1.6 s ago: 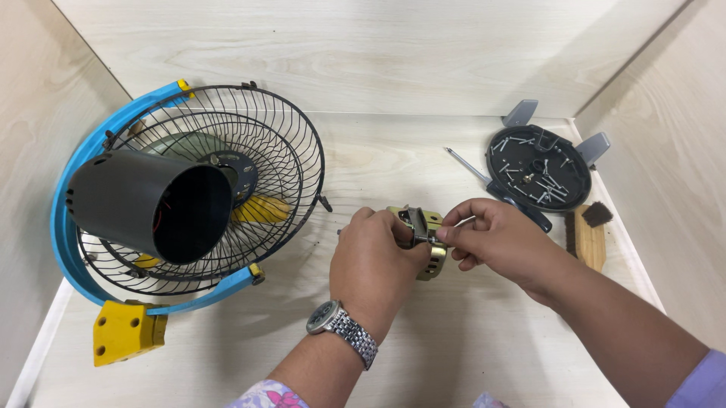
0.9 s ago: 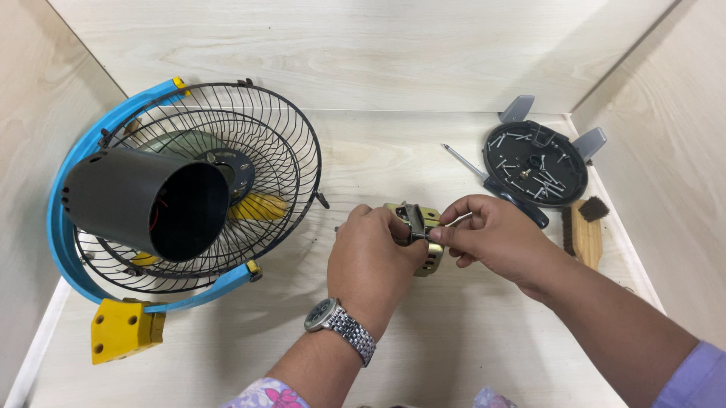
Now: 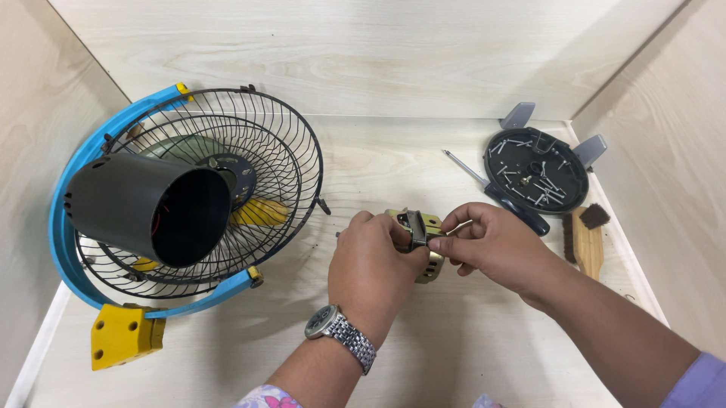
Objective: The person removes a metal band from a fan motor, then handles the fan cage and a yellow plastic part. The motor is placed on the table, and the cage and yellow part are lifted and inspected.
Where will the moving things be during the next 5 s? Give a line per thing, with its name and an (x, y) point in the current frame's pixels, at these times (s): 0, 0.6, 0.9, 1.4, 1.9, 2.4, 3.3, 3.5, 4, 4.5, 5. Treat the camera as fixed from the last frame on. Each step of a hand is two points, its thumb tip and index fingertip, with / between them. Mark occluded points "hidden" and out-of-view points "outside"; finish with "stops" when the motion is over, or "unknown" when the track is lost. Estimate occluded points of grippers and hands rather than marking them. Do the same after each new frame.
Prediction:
long thin metal bolt: (436, 237) (436, 236) (435, 235) (435, 235) (435, 236) (434, 237) (428, 237) (429, 234) (429, 232) (424, 235) (419, 233)
left hand: (423, 253)/(403, 249) (425, 255)/(403, 253) (425, 254)/(403, 248) (424, 253)/(404, 250) (424, 253)/(404, 249) (426, 254)/(403, 252) (425, 252)/(404, 247) (426, 253)/(403, 248) (426, 246)/(404, 243) (421, 237)/(379, 213) (414, 236)/(405, 233)
right hand: (428, 241)/(440, 239) (433, 234)/(440, 239) (434, 230)/(440, 237) (429, 241)/(442, 239) (434, 225)/(442, 236) (432, 230)/(441, 238) (431, 238)/(441, 245) (431, 235)/(438, 241) (433, 232)/(438, 240) (435, 241)/(436, 233) (432, 242)/(433, 238)

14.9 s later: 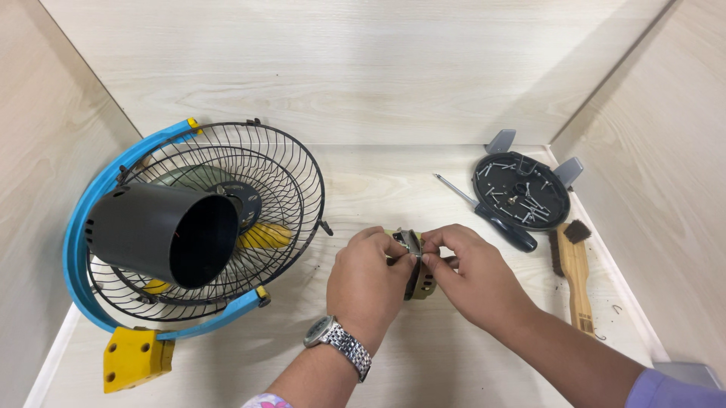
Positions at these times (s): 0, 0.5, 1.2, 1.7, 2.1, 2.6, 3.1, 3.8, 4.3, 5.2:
right hand: (428, 258)/(430, 253) (429, 258)/(424, 239) (428, 258)/(421, 249) (427, 254)/(425, 249) (429, 253)/(428, 249) (426, 257)/(426, 253) (424, 256)/(423, 247) (426, 258)/(424, 249) (425, 254)/(427, 250) (419, 248)/(418, 241)

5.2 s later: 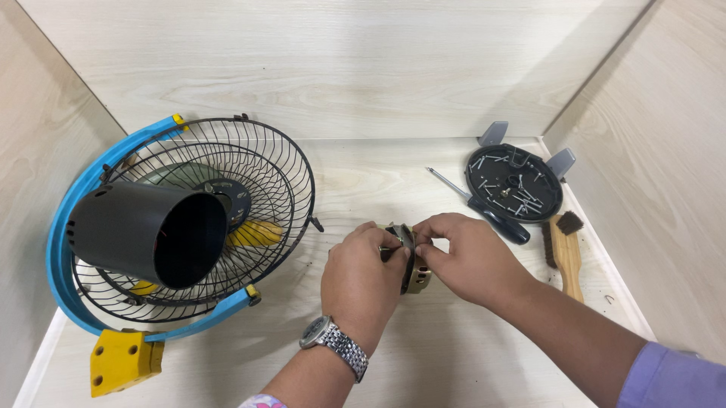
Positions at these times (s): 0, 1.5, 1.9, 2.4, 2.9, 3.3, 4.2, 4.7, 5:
left hand: (405, 251)/(397, 252) (408, 258)/(392, 259) (408, 260)/(398, 263) (406, 261)/(397, 263) (410, 259)/(397, 260) (412, 261)/(398, 264) (416, 262)/(401, 262) (411, 260)/(397, 262) (410, 262)/(396, 262)
right hand: (413, 245)/(412, 238) (429, 240)/(430, 237) (423, 248)/(427, 237) (428, 243)/(427, 241) (427, 245)/(431, 238) (428, 249)/(432, 238) (428, 249)/(432, 242) (423, 252)/(428, 240) (424, 247)/(426, 242)

